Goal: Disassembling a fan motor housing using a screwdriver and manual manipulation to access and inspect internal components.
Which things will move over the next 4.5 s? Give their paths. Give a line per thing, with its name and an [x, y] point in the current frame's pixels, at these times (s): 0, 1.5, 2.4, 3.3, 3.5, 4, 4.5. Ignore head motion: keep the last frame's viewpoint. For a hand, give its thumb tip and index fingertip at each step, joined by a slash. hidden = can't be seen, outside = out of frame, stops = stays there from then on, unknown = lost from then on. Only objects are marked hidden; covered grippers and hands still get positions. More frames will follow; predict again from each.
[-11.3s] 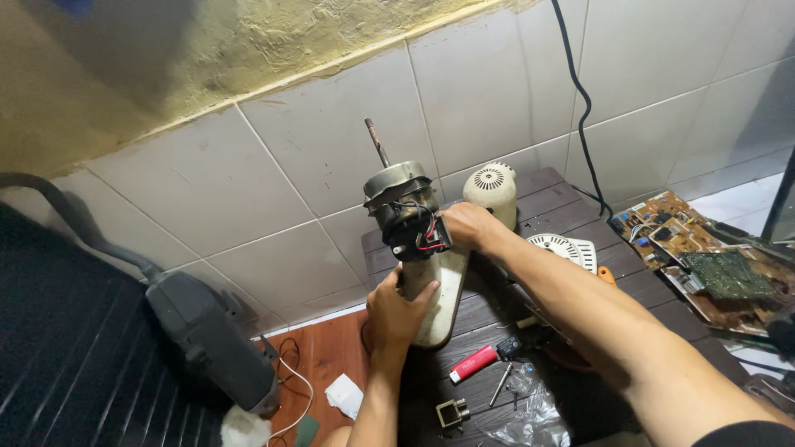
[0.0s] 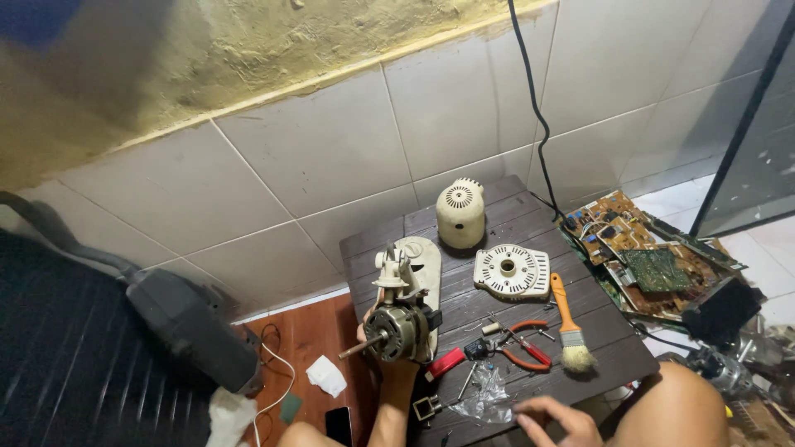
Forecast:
cream desk fan body with exposed motor: [405, 298] [396, 325] [401, 308] [401, 316] [396, 316] stops
left hand: [419, 393]/[402, 374] [374, 389]/[376, 335] [417, 296]/[385, 279] [419, 299]/[385, 269] [416, 308]/[377, 273] [418, 326]/[365, 275] [417, 347]/[349, 307]
right hand: [524, 424]/[521, 412] [417, 329]/[407, 314] [410, 263]/[425, 251] [405, 281]/[411, 258] [399, 288]/[404, 261] [399, 297]/[403, 269] [416, 302]/[411, 274]

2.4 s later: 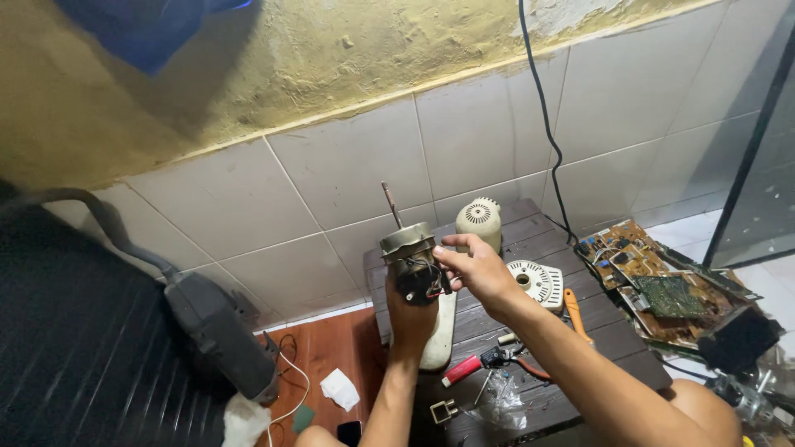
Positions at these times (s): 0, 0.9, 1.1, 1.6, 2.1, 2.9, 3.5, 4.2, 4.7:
left hand: [437, 284]/[410, 265] [438, 288]/[410, 258] [435, 297]/[402, 262] [436, 312]/[391, 262] [436, 324]/[378, 285] [439, 306]/[384, 253] [444, 299]/[379, 231] [437, 257]/[431, 261] [436, 255]/[433, 264]
right hand: [435, 249]/[447, 244] [430, 263]/[434, 247] [425, 268]/[429, 248] [424, 275]/[427, 255] [439, 281]/[434, 259] [447, 256]/[433, 237] [449, 229]/[440, 221] [451, 234]/[437, 234] [455, 267]/[449, 233]

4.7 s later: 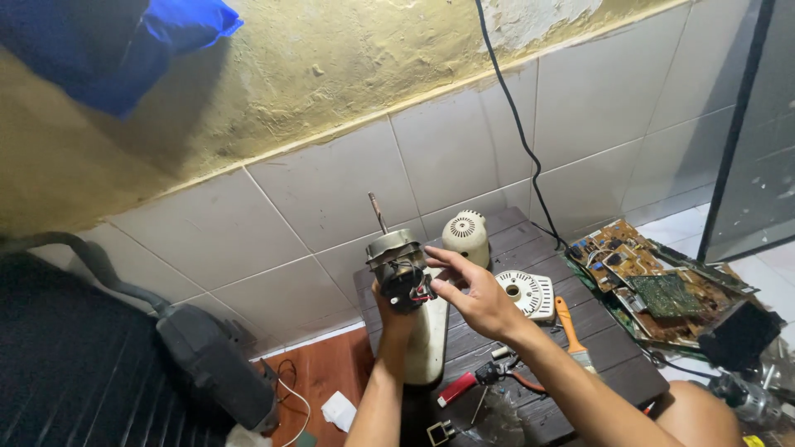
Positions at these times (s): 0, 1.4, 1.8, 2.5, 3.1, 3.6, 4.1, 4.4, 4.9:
cream desk fan body with exposed motor: [412, 302] [416, 331] [439, 327] [429, 316] [430, 308] [436, 299] [432, 304] stops
red-handled screwdriver: hidden hidden [528, 361] hidden hidden [533, 362] [508, 374] [471, 365] [467, 366]
left hand: [418, 270]/[416, 280] [388, 284]/[391, 272] [423, 282]/[426, 274] [382, 290]/[420, 296] [421, 359]/[414, 347] [424, 344]/[419, 339] [425, 347]/[420, 340] [426, 350]/[417, 335] [429, 353]/[419, 335]
right hand: [433, 283]/[426, 249] [500, 381]/[493, 348] [504, 405]/[507, 370] [494, 323]/[492, 331] [515, 331]/[509, 321] [542, 375]/[544, 360] [514, 386]/[509, 367] [482, 377]/[478, 362] [476, 377]/[472, 369]

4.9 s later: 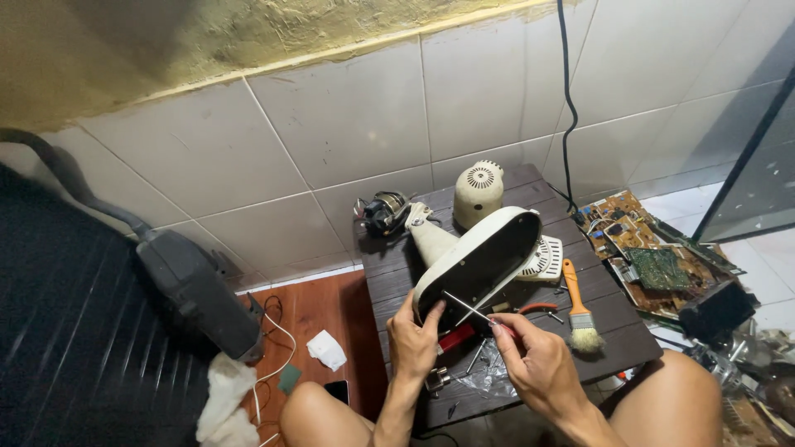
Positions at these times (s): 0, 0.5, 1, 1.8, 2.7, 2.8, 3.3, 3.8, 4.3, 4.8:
right hand: [497, 333]/[492, 324] [503, 324]/[482, 331] [491, 333]/[485, 322] [495, 326]/[476, 325] [491, 342]/[494, 329] [499, 330]/[493, 344] [487, 340]/[502, 321] [497, 330]/[494, 319] [495, 344]/[492, 312] [485, 333]/[483, 324]

